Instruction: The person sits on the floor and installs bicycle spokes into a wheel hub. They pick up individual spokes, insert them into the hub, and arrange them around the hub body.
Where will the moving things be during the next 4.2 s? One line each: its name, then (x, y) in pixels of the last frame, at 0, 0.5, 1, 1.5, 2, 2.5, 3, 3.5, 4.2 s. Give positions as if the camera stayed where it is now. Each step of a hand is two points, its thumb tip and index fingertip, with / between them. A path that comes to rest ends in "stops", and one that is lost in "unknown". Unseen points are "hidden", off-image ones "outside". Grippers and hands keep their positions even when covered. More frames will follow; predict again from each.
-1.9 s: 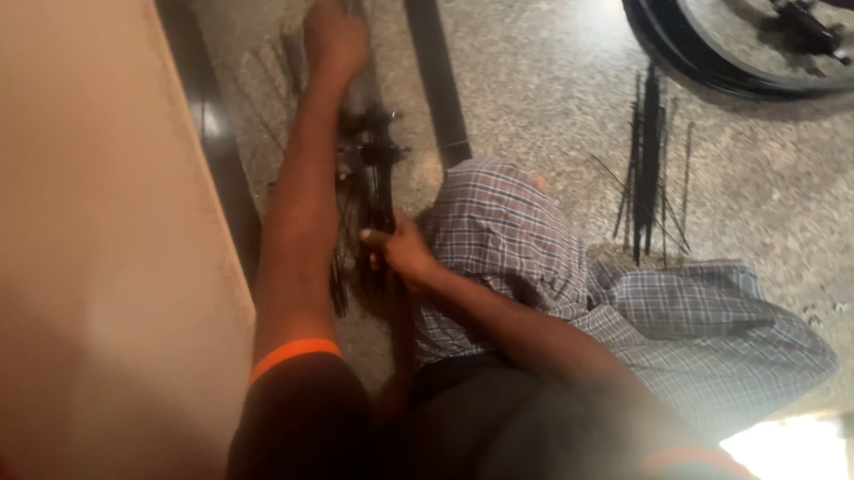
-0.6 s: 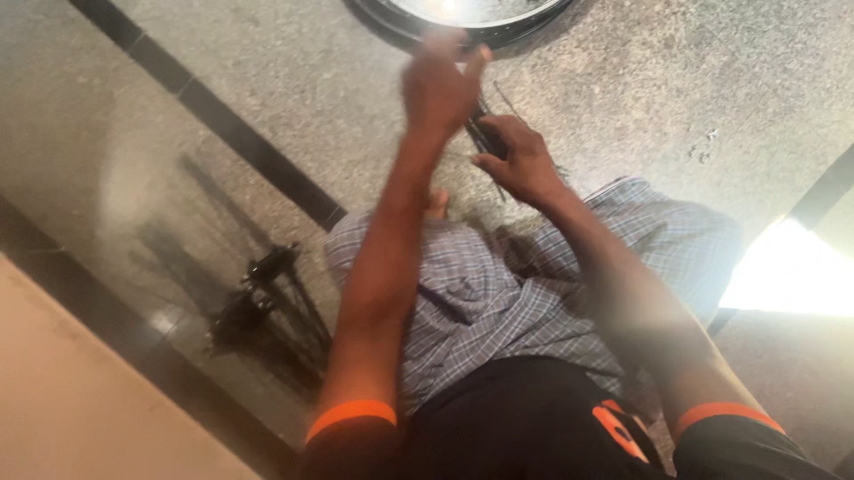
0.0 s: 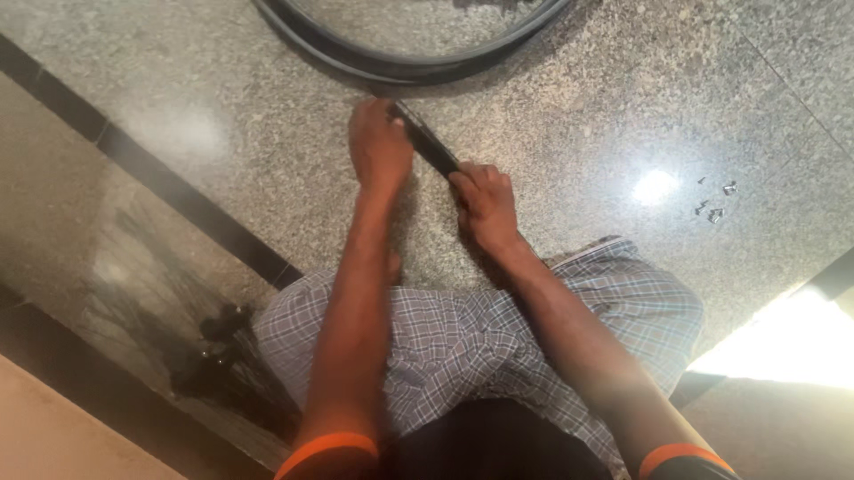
large bundle of black spokes: (443, 160) (456, 150) (470, 159) (483, 169) (474, 169) (480, 169) (484, 173) (485, 175) (493, 178)
left hand: (400, 124)/(390, 108) (408, 145)/(391, 100) (409, 143)/(399, 116) (406, 132)/(384, 87) (419, 140)/(413, 113) (391, 134)/(389, 105) (387, 131)/(385, 114) (388, 135)/(391, 112) (414, 125)/(411, 106)
right hand: (459, 194)/(451, 177) (465, 172)/(459, 162) (473, 175)/(464, 163) (542, 158)/(546, 146) (467, 171)/(472, 152) (460, 169)/(456, 164) (463, 173)/(458, 161) (459, 171)/(458, 166) (463, 168)/(462, 146)

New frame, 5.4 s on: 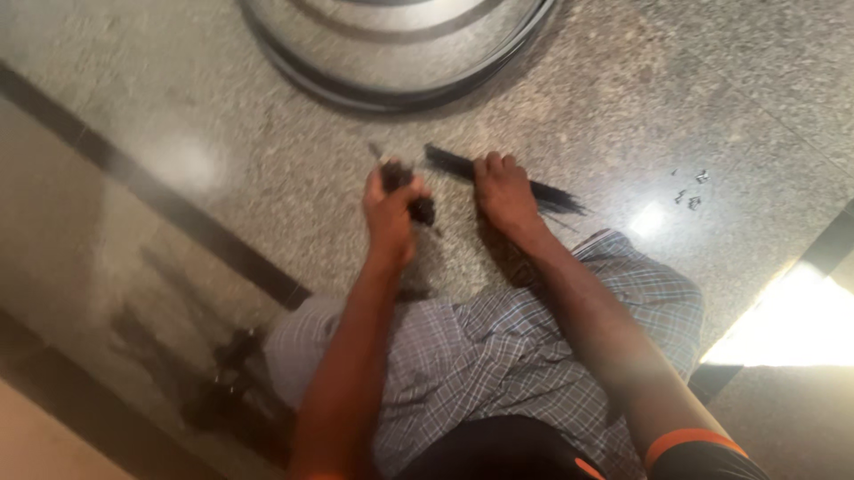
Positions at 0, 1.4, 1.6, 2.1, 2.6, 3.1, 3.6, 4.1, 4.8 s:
black wheel hub: (406, 191) (399, 160) (404, 160) (401, 154) (413, 151) (420, 152) (427, 143) (426, 146) (432, 160)
large bundle of black spokes: (502, 181) (443, 239) stops
small bunch of black spokes: hidden (548, 151) (504, 203) (479, 237) (482, 183) (484, 209) (541, 183) (572, 204) (561, 190)
left hand: (418, 172)/(408, 157) (397, 126)/(394, 123) (405, 129)/(393, 126) (411, 130)/(403, 135) (431, 139)/(420, 138) (419, 126)/(423, 121) (440, 136)/(434, 129) (438, 130)/(434, 121) (455, 145)/(447, 130)
right hand: (484, 180)/(482, 168) (523, 159)/(517, 155) (488, 203)/(476, 197) (465, 231)/(463, 226) (484, 211)/(480, 217) (483, 237)/(481, 250) (504, 206)/(491, 211) (514, 185)/(501, 181) (508, 172)/(502, 163)

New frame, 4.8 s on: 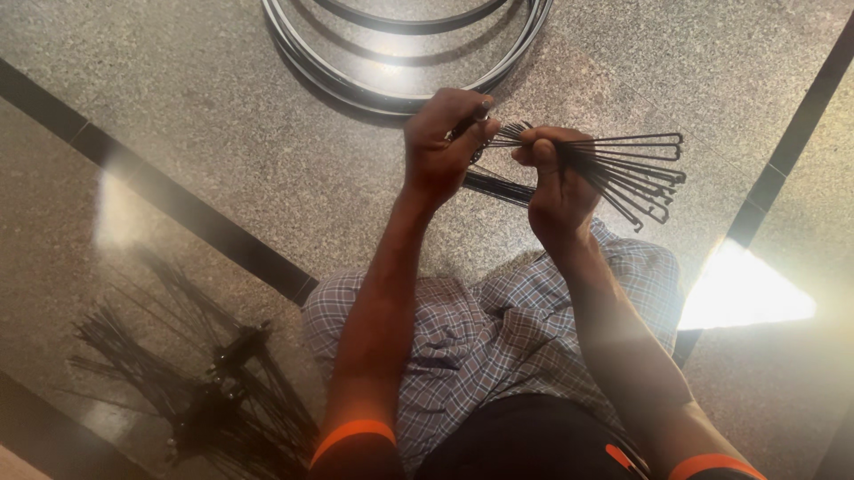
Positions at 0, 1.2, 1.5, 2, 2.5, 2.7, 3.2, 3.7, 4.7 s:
black wheel hub: (470, 133) (474, 118) (473, 118) (476, 116) (475, 120) (477, 122) (472, 119) (473, 114) (471, 125)
small bunch of black spokes: (590, 160) (629, 144) (622, 144) (558, 142) (622, 131) (623, 135) (626, 128) (625, 137) (613, 144)
left hand: (495, 119)/(490, 105) (489, 109)/(492, 99) (493, 109)/(493, 98) (494, 112)/(493, 109) (486, 114)/(487, 112) (485, 113)/(487, 111) (481, 106)/(482, 104) (489, 108)/(486, 103) (479, 107)/(479, 108)
right hand: (543, 144)/(537, 137) (575, 128)/(566, 123) (568, 129)/(560, 121) (518, 135)/(522, 136) (565, 123)/(555, 117) (564, 122)/(551, 117) (570, 115)/(560, 110) (566, 123)/(555, 118) (559, 127)/(548, 123)

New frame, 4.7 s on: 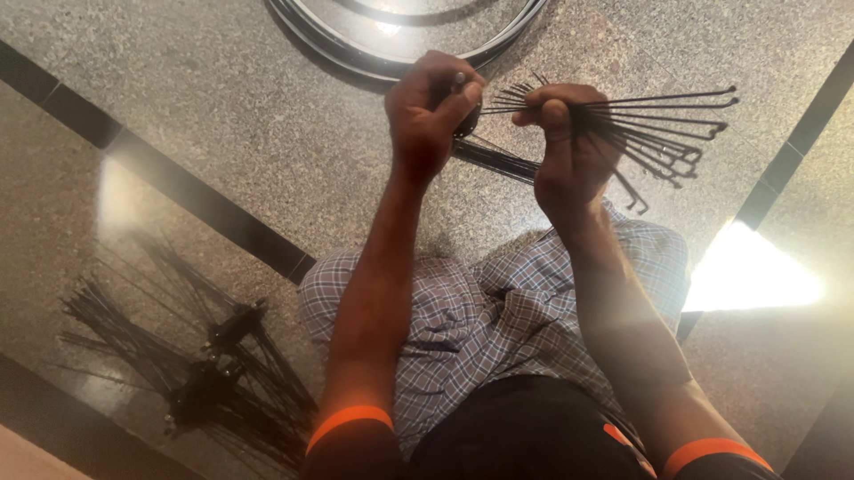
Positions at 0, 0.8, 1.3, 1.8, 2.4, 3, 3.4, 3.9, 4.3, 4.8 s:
black wheel hub: (462, 104) (468, 101) (466, 100) (485, 65) (483, 93) (477, 91) stops
small bunch of black spokes: (608, 120) (617, 140) (617, 143) (686, 161) (681, 154) (649, 144) (641, 138) (591, 96) (653, 132) (620, 126)
left hand: (470, 84)/(469, 85) (487, 91)/(478, 91) (486, 88)/(476, 88) (509, 51)/(499, 49) (501, 77)/(497, 70) (498, 80)/(493, 70) (500, 84)/(495, 70) (490, 77)/(488, 66) stops
right hand: (552, 103)/(541, 99) (561, 118)/(546, 111) (557, 123)/(543, 118) (624, 133)/(601, 119) (624, 133)/(605, 120) (589, 120)/(573, 106) (582, 117)/(566, 105) (544, 104)/(537, 110) (590, 107)/(576, 99) (557, 97)/(539, 98)

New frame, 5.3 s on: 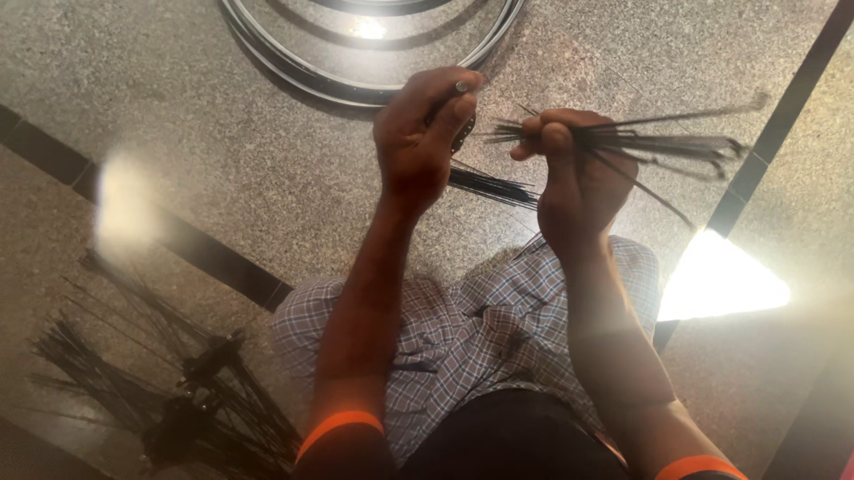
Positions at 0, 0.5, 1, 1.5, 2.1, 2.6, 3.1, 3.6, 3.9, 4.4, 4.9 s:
small bunch of black spokes: (614, 141) (606, 143) (568, 132) (542, 118) (497, 234) (614, 183) (614, 164) (620, 159) (548, 117) (647, 157) (599, 144)
left hand: (465, 98)/(471, 84) (477, 102)/(480, 84) (473, 102)/(478, 87) (462, 104)/(476, 91) (464, 105)/(463, 101) (467, 103)/(458, 100) (468, 105)/(458, 102) (465, 108)/(457, 106) (465, 116)/(457, 113) (456, 102)/(461, 98) (461, 102)/(469, 93)
right hand: (551, 132)/(541, 123) (553, 127)/(539, 120) (506, 122)/(506, 124) (494, 127)/(487, 122) (482, 231)/(479, 233) (566, 141)/(552, 127) (557, 121)/(547, 110) (558, 116)/(544, 105) (498, 117)/(497, 120) (579, 131)/(559, 125) (536, 126)/(524, 119)

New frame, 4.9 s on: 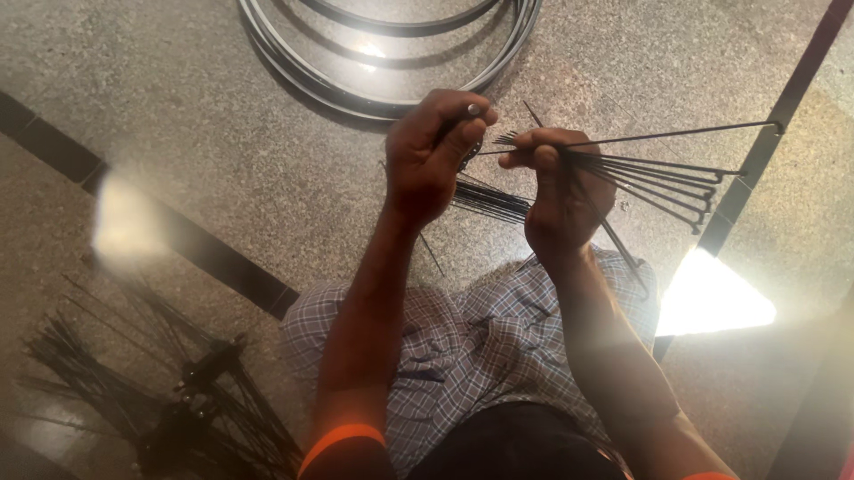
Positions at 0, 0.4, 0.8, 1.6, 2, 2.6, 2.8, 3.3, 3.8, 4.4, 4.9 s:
black wheel hub: (467, 131) (466, 133) (464, 140) (461, 128) (464, 128) (458, 153) (442, 149) (453, 144) (442, 155) (444, 146) (450, 135)
small bunch of black spokes: (607, 167) (603, 169) (567, 166) (609, 161) (606, 164) (524, 157) (600, 156) (602, 164) (590, 141) (490, 207) (517, 174)
left hand: (475, 120)/(482, 112) (477, 126)/(484, 115) (470, 126)/(480, 115) (469, 119)/(477, 106) (471, 120)/(480, 105) (461, 135)/(470, 131) (458, 144)/(460, 141) (470, 140)/(467, 135) (451, 141)/(449, 139) (455, 125)/(449, 126) (464, 122)/(460, 118)
right hand: (547, 147)/(535, 139) (546, 149)/(531, 143) (510, 154)/(500, 149) (557, 150)/(534, 143) (545, 152)/(524, 143) (495, 163)/(496, 168) (539, 154)/(522, 152) (535, 155)/(517, 148) (534, 162)/(525, 158) (490, 226)/(487, 230) (498, 196)/(490, 192)

